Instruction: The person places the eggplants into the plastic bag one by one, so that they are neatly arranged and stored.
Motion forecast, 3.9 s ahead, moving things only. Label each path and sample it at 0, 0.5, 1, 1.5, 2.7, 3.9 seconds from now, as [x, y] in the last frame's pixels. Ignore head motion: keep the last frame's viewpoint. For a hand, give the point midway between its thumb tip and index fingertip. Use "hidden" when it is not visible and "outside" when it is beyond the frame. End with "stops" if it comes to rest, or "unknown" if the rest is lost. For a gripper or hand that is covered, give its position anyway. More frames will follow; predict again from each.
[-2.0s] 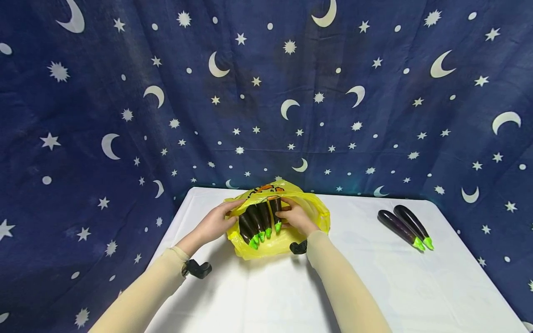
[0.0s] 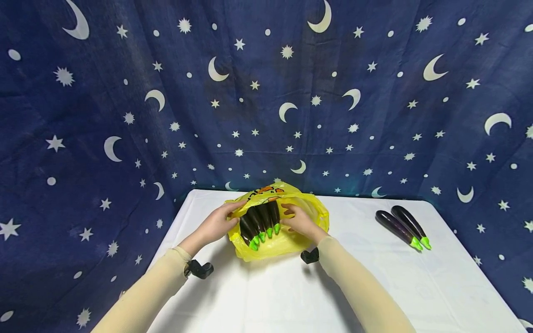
right hand: [283, 214] [290, 219] [308, 223] [345, 221] [398, 223] [402, 227]

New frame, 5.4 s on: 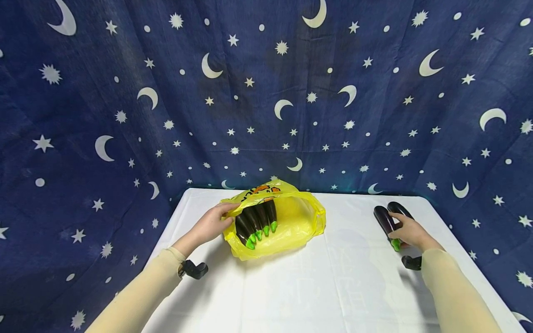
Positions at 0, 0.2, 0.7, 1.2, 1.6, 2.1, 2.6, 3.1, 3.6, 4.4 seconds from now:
purple eggplant with green stem: [387, 226] [387, 226] [387, 226] [381, 221] [371, 218] [358, 218] [346, 219] [332, 221] [323, 223] [309, 223]
right hand: [394, 226] [394, 226] [394, 225] [387, 222] [377, 219] [365, 220] [354, 220] [340, 222] [330, 223] [316, 223]

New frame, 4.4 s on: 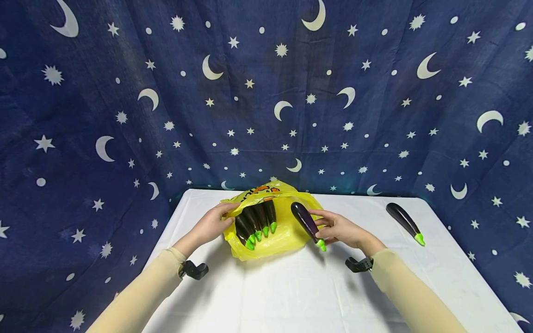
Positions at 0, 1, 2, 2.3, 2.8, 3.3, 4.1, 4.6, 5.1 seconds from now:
purple eggplant with green stem: [308, 224] [291, 219] [285, 216] [283, 215] [283, 214] [282, 213] stops
right hand: [315, 224] [296, 219] [288, 213] [286, 212] [286, 210] [284, 208] stops

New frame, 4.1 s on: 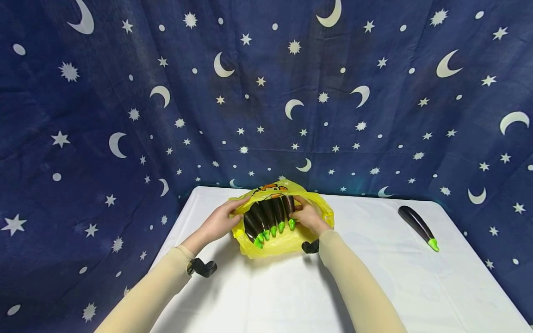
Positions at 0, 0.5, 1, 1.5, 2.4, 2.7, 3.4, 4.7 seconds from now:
right hand: [293, 206] [292, 206] [292, 206] [292, 208] [293, 210] [295, 212] [297, 217] [327, 227]

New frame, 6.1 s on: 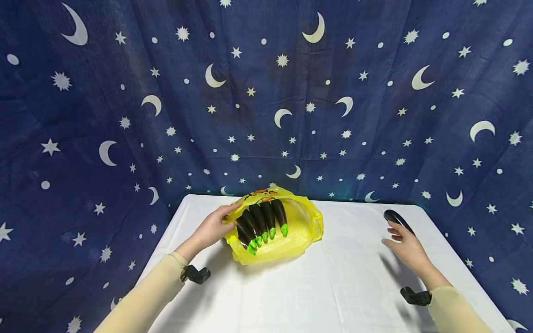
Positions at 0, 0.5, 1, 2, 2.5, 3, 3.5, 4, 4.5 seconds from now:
purple eggplant with green stem: [402, 225] [402, 225] [402, 225] [403, 229] [392, 230] [377, 236] [373, 236] stops
right hand: [389, 232] [408, 229] [424, 235] [420, 236] [406, 238] [390, 243] [383, 239] [379, 237] [379, 237]

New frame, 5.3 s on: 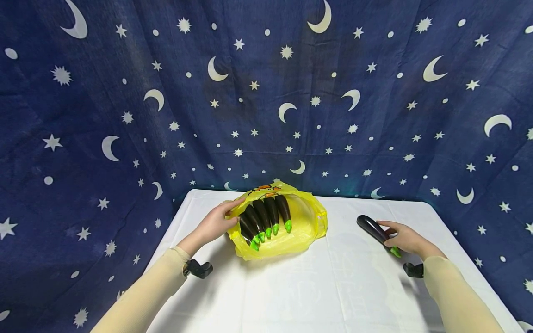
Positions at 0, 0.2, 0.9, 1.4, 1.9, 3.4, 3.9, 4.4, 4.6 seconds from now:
purple eggplant with green stem: [378, 234] [378, 234] [377, 234] [377, 233] [377, 233] [358, 227] [348, 226] [335, 225] [327, 224]
right hand: [385, 235] [385, 235] [385, 235] [385, 235] [384, 235] [364, 228] [353, 227] [340, 226] [334, 226]

